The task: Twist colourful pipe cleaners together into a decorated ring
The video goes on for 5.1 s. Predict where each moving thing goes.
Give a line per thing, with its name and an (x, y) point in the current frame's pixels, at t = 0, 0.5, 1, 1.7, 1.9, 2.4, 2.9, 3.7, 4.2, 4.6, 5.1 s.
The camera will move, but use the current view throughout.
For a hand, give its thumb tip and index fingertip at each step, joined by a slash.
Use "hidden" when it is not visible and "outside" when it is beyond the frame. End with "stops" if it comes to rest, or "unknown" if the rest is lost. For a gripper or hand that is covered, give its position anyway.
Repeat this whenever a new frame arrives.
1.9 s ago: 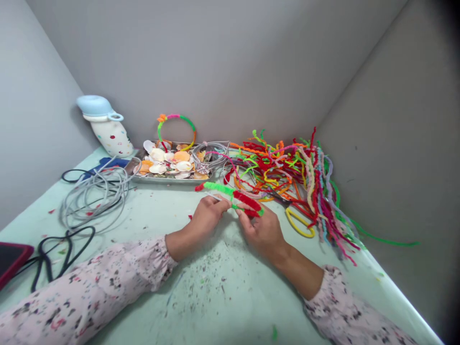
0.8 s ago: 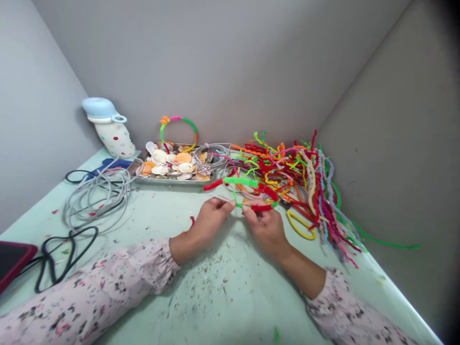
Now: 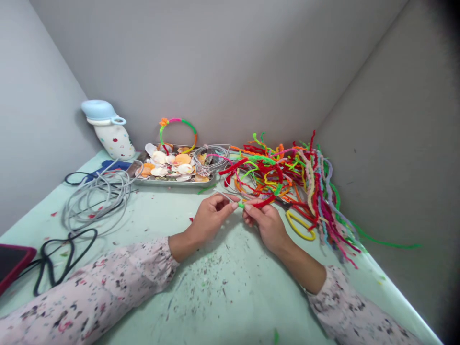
red and green pipe cleaner ring: (250, 185) (249, 190) (246, 197) (244, 195) (244, 196) (244, 197) (243, 198) (248, 195) (250, 189) stops
left hand: (239, 204)/(239, 203) (238, 203)/(238, 206) (239, 204)/(239, 206) (238, 203)/(234, 211) (237, 202)/(230, 212) (238, 203)/(230, 213) (236, 205)/(229, 214) (236, 208)/(236, 214) (237, 208)/(237, 209) stops

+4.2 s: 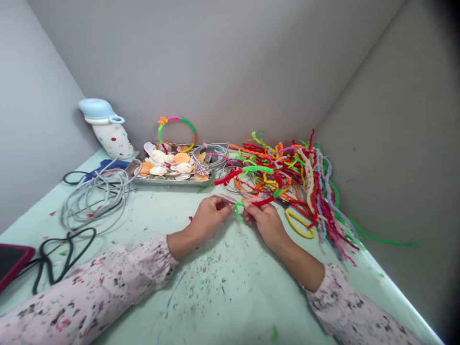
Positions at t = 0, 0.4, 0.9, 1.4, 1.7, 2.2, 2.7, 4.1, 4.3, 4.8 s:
red and green pipe cleaner ring: (249, 188) (249, 187) (247, 189) (249, 192) (249, 192) (247, 191) (243, 187) (235, 199) (232, 200) (239, 196)
left hand: (236, 206)/(236, 207) (236, 206)/(237, 207) (236, 208)/(239, 209) (239, 209)/(241, 207) (238, 208)/(239, 206) (238, 206)/(237, 207) (235, 204)/(234, 206) (235, 203)/(228, 209) (234, 203)/(221, 212) (236, 201)/(231, 210)
right hand: (245, 202)/(245, 209) (245, 203)/(245, 210) (244, 203)/(244, 211) (244, 203)/(245, 211) (245, 203)/(245, 211) (245, 204)/(244, 211) (243, 204)/(241, 209) (242, 208)/(237, 205) (242, 210)/(236, 206) (244, 206)/(241, 208)

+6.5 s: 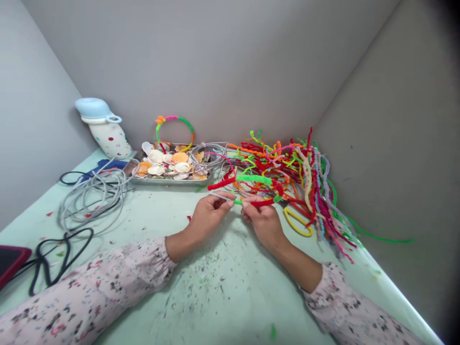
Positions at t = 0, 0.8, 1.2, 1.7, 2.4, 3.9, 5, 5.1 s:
left hand: (234, 202)/(235, 200) (233, 200)/(234, 207) (235, 200)/(233, 210) (233, 201)/(231, 211) (232, 202)/(229, 212) (231, 201)/(226, 213) (236, 206)/(237, 204) (237, 207)/(238, 205)

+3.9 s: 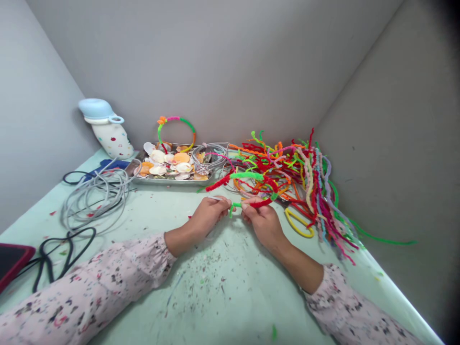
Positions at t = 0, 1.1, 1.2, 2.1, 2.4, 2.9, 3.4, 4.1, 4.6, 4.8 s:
red and green pipe cleaner ring: (243, 191) (249, 185) (249, 186) (250, 187) (249, 184) (244, 186) (236, 194) (237, 195) (234, 198) (233, 197)
left hand: (232, 201)/(227, 213) (237, 206)/(238, 204) (238, 207)/(239, 205) (238, 205)/(238, 203) (236, 204)/(234, 203) (234, 202)/(233, 204) (232, 204)/(230, 208) (236, 202)/(232, 210) (231, 203)/(224, 213) (231, 203)/(224, 213)

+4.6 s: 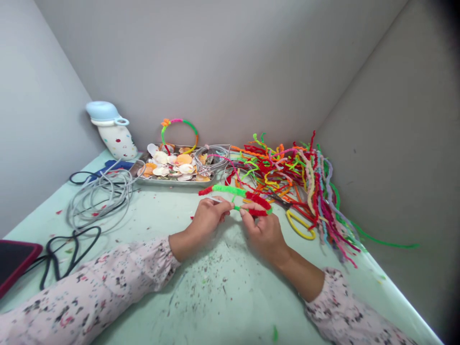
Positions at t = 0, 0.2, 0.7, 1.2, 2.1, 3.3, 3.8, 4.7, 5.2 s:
red and green pipe cleaner ring: (236, 199) (235, 198) (236, 200) (234, 200) (237, 196) (250, 190) (248, 194) stops
left hand: (233, 204)/(226, 214) (233, 204)/(226, 214) (234, 202)/(226, 216) (232, 204)/(226, 216) (233, 203)/(226, 214) (237, 204)/(238, 202) (235, 204)/(239, 204) (235, 204)/(237, 210) (235, 203)/(234, 212)
right hand: (243, 209)/(240, 208) (243, 211)/(239, 206) (244, 208)/(241, 207) (243, 212)/(239, 208) (243, 210)/(239, 211) (247, 204)/(248, 216) stops

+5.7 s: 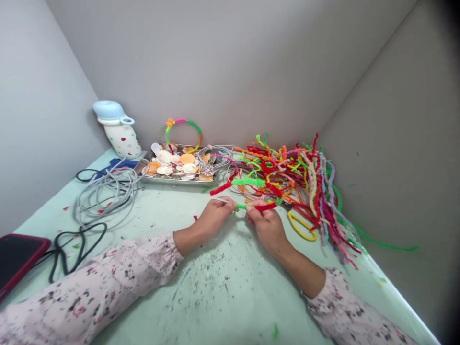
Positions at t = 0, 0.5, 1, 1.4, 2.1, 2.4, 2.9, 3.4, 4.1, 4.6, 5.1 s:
red and green pipe cleaner ring: (247, 194) (246, 194) (246, 196) (249, 194) (253, 191) (255, 190) (255, 190) (254, 191) (256, 189) (255, 190) (252, 191)
left hand: (238, 205)/(236, 213) (238, 205)/(236, 214) (238, 204)/(236, 213) (238, 209)/(240, 211) (241, 208)/(242, 206) stops

